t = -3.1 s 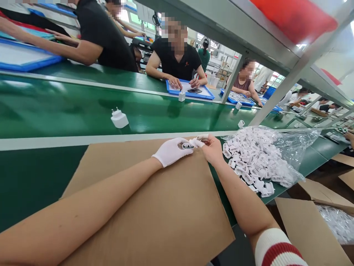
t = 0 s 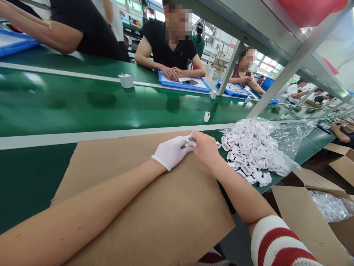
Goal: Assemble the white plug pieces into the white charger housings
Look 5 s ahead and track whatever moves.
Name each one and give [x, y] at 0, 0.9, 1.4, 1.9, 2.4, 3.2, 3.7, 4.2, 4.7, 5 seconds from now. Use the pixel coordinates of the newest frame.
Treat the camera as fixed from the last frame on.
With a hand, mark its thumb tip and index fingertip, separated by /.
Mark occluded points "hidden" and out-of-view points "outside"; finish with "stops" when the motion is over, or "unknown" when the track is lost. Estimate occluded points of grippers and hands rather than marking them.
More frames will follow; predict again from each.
white charger housing: [188, 143] [108, 129] [17, 113] stops
white two-pin plug piece: [192, 140] [101, 122] outside stops
white charger housing: [207, 117] [207, 117] [195, 115] [192, 141] [188, 142] [187, 141] [187, 143] [157, 111] [146, 115] [146, 115]
white two-pin plug piece: hidden [204, 141] [187, 151] [200, 135] [198, 135] [190, 138] [191, 140] [158, 106] [145, 108] [145, 108]
right hand: [200, 145]/[191, 142] [209, 144]/[206, 138] [192, 153]/[187, 145] [198, 135]/[198, 131] [196, 136]/[193, 131] [198, 143]/[188, 140] [197, 144]/[190, 134] [174, 172]/[182, 151] [181, 156]/[179, 149] [178, 158]/[173, 154]

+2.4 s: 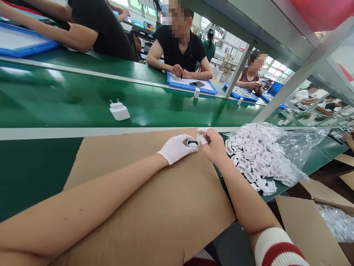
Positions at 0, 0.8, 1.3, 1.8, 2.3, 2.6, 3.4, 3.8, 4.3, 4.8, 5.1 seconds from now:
white charger housing: [191, 144] [190, 143] [190, 145] [163, 111] [152, 114] stops
white two-pin plug piece: [202, 137] [194, 140] [194, 142] [165, 107] [153, 108] stops
left hand: [197, 148]/[193, 144] [197, 147]/[192, 148] [194, 147]/[190, 147] [168, 113]/[166, 115] [200, 124]/[198, 125] [203, 147]/[196, 152] [201, 151]/[194, 150] [201, 145]/[196, 150] stops
right hand: [200, 139]/[197, 133] [202, 146]/[191, 142] [200, 146]/[194, 136] [175, 173]/[184, 152] [183, 158]/[182, 150] [180, 160]/[176, 155] [179, 162]/[177, 158] stops

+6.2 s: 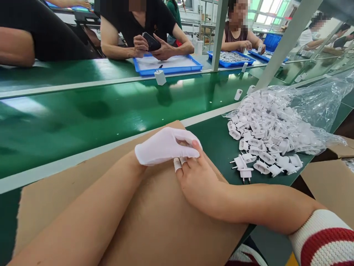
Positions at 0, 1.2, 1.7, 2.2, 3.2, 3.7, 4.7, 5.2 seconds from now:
white charger housing: [238, 95] [238, 95] [238, 95] [238, 95] [238, 95] [220, 110] [131, 186] [106, 200]
white two-pin plug piece: hidden hidden hidden hidden hidden [238, 140] [160, 173] [114, 196]
right hand: [182, 176]/[176, 162] [176, 171]/[162, 170] [184, 160]/[164, 160] [204, 139]/[192, 137] unknown

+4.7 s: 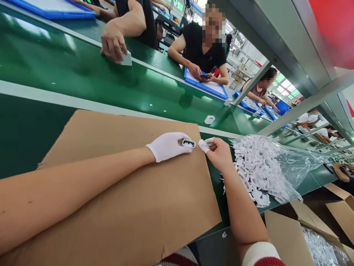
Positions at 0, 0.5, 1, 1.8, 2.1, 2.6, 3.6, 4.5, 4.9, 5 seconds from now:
white charger housing: [188, 144] [176, 143] hidden hidden [53, 72] stops
white two-pin plug piece: [204, 146] [189, 143] [191, 147] [108, 98] [43, 59] stops
white charger housing: [210, 120] [210, 120] [210, 120] [210, 120] [182, 111] [193, 142] [190, 146] stops
white two-pin plug piece: hidden hidden hidden [227, 151] [218, 153] [216, 150] [203, 145] [193, 144] [194, 144] [195, 147]
right hand: [200, 147]/[201, 145] [198, 145]/[192, 139] [199, 150]/[192, 147] [219, 150]/[216, 146] [199, 150]/[204, 145] [205, 147]/[203, 143] [199, 142]/[200, 140] [203, 151]/[191, 147] stops

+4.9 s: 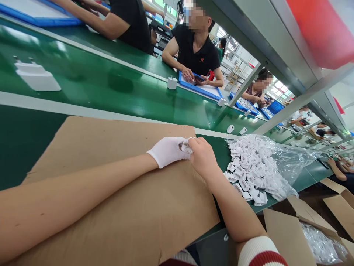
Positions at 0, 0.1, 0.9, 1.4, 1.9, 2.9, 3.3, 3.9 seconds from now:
white charger housing: [185, 148] [186, 150] [167, 111] [134, 101] [86, 86] stops
white two-pin plug piece: [188, 146] [190, 149] [170, 107] [136, 95] [80, 75] stops
white charger housing: [231, 129] [231, 129] [231, 129] [231, 129] [231, 129] [231, 129] [231, 129] [202, 115]
white two-pin plug piece: hidden hidden hidden hidden [215, 179] [184, 157] [180, 158] [200, 155]
left hand: [191, 153]/[183, 153] [190, 153]/[182, 153] [173, 115]/[168, 115] [165, 105]/[153, 89] [177, 119]/[178, 117] [179, 131]/[180, 129] [177, 127]/[178, 122] [185, 120]/[186, 117]
right hand: [198, 154]/[187, 152] [197, 154]/[187, 152] [190, 153]/[186, 140] [187, 160]/[181, 148] [222, 177]/[221, 171] [206, 161]/[198, 159] [185, 166]/[176, 158] [185, 158]/[182, 147]

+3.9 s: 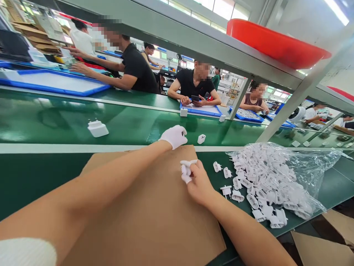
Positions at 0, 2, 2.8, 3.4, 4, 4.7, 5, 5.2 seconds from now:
white charger housing: [183, 134] [149, 132] [113, 135] stops
white two-pin plug piece: [185, 170] [149, 128] [109, 130] stops
white charger housing: [201, 139] [201, 139] [156, 135] [185, 158] [190, 160] [192, 163] [194, 164] [195, 164]
white two-pin plug piece: hidden hidden [197, 176] [194, 177] [203, 161] [191, 163] [192, 163] [194, 164]
left hand: [184, 140]/[185, 136] [162, 132]/[158, 134] [163, 137]/[165, 136] [190, 164]/[186, 158] [190, 167]/[192, 162] [192, 170]/[189, 169] unknown
right hand: [184, 176]/[180, 165] [214, 165]/[214, 159] [195, 176]/[195, 170] [189, 184]/[192, 170] [202, 163]/[199, 159] [194, 162]/[190, 159] [197, 164]/[193, 167] [199, 167]/[194, 168]

